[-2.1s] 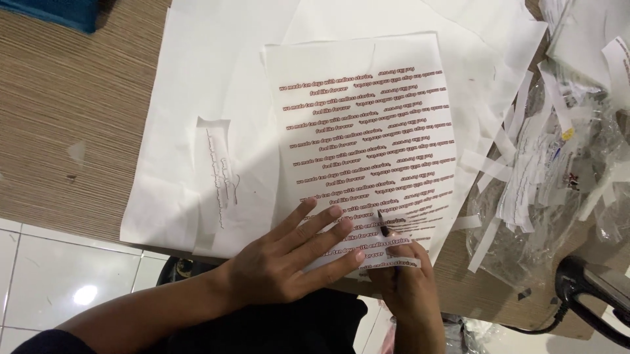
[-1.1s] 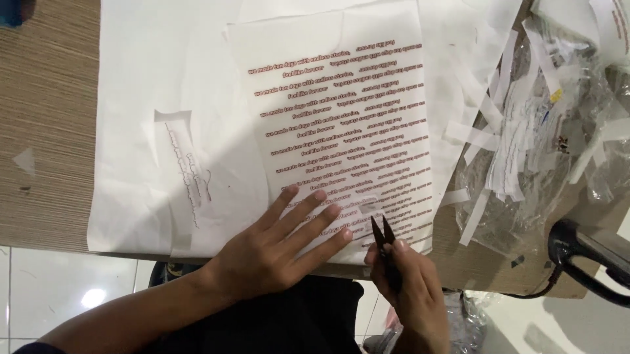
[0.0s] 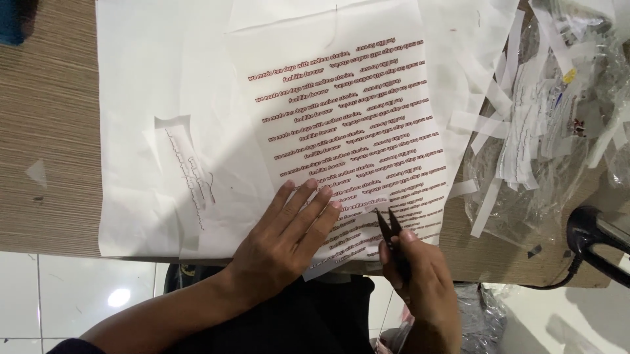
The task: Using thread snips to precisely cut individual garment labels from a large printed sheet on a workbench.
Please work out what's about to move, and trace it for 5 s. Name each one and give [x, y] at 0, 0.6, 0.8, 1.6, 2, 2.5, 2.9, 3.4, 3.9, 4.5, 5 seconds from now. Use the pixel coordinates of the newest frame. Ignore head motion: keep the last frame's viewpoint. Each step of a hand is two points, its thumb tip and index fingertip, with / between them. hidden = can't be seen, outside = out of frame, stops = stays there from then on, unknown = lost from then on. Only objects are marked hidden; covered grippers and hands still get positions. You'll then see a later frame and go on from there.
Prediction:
translucent label sheet with red text: [349, 136] [352, 137] [352, 137] [352, 138] [354, 138] [349, 148] [361, 165] [367, 148] [302, 185] [298, 177] [320, 180]
dark thread snips: [394, 242] [386, 242] [378, 233] [374, 225] [374, 224] [446, 251] [456, 259] [584, 161] [477, 182] [356, 212] [390, 196]
left hand: [324, 221]/[337, 207] [325, 228]/[339, 215] [328, 227]/[341, 215] [333, 232]/[346, 218] [335, 232]/[346, 219] [336, 218]/[327, 153] [331, 99]/[304, 31] [232, 148]/[191, 133] [194, 281]/[159, 293] [333, 136]/[324, 69] [346, 115]/[326, 91]
right hand: [400, 234]/[378, 265] [391, 227]/[372, 257] [371, 244]/[389, 227] [380, 225]/[374, 252] [379, 223]/[375, 250] [421, 242]/[425, 248] [423, 246]/[440, 246] [546, 142]/[574, 157] [471, 169]/[447, 155] [348, 218]/[352, 206] [395, 203]/[389, 200]

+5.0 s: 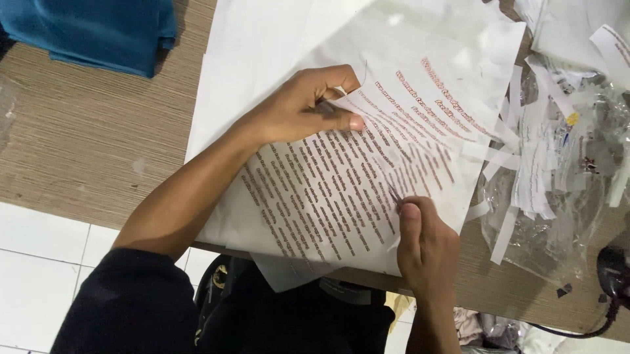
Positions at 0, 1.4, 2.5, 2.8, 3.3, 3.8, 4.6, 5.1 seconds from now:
translucent label sheet with red text: [340, 175] [338, 177] [328, 186] [336, 184] stops
dark thread snips: [400, 205] [384, 200] [382, 204] [385, 202] [386, 198] [388, 198] stops
left hand: [361, 125]/[347, 108] [354, 143]/[349, 113] [352, 158]/[348, 113] [356, 157]/[348, 113] [359, 160]/[354, 112] [360, 159]/[357, 112] [359, 157]/[363, 108] [359, 158]/[362, 110]
right hand: [403, 208]/[400, 210] [393, 199]/[384, 228] [389, 207]/[387, 234] [391, 203]/[387, 231] [395, 202]/[395, 235] [393, 204]/[395, 233] [397, 204]/[387, 225] [398, 204]/[390, 234]

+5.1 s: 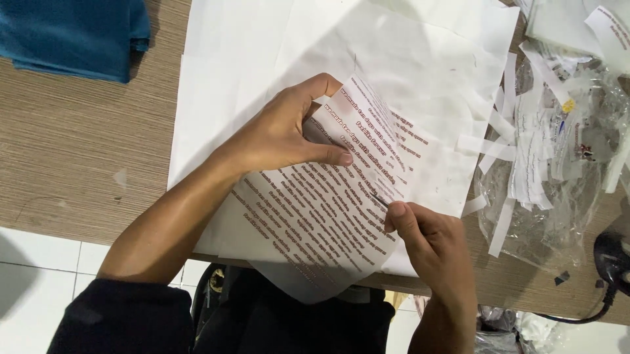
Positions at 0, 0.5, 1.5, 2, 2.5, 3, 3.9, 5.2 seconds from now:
dark thread snips: [386, 205] [385, 201] [377, 195] [375, 193] [415, 206] [430, 210] [398, 189] [403, 189]
left hand: [352, 163]/[353, 111] [354, 161]/[354, 110] [353, 165]/[354, 112] [355, 167]/[356, 110] [343, 149]/[361, 103] [320, 174]/[338, 118] [356, 152]/[401, 99] [357, 140]/[414, 88]
right hand: [396, 207]/[388, 237] [392, 205]/[383, 227] [383, 198]/[382, 227] [379, 197]/[387, 228] [406, 215]/[405, 231] [438, 222]/[426, 211] [376, 186]/[393, 208] [382, 191]/[401, 207]

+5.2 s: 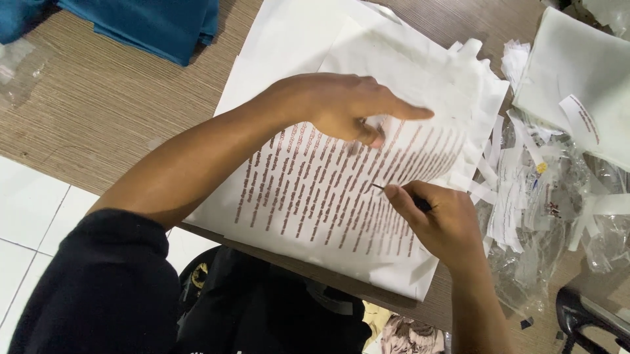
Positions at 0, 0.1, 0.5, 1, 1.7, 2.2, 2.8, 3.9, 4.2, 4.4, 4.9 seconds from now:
translucent label sheet with red text: [337, 177] [336, 161] [341, 148] [335, 149] [332, 141] [331, 138] [337, 137] [345, 130] stops
dark thread snips: [406, 197] [410, 198] [409, 207] [390, 245] [370, 247] [369, 250] [362, 226] [364, 208] [363, 206] [362, 203] [360, 194]
left hand: [376, 145]/[429, 113] [371, 129]/[424, 96] [370, 110]/[402, 62] [348, 117]/[377, 94] [338, 227]/[345, 192] [343, 223]/[343, 194] [353, 207]/[353, 205] [355, 201]/[360, 201] stops
right hand: [389, 194]/[401, 215] [395, 192]/[414, 224] [404, 202]/[407, 231] [393, 235]/[372, 246] [371, 227]/[355, 249] [370, 228]/[354, 250] [366, 221]/[363, 250] [367, 209]/[363, 239] [366, 207]/[366, 239] [366, 203]/[367, 236] [364, 196]/[354, 222]

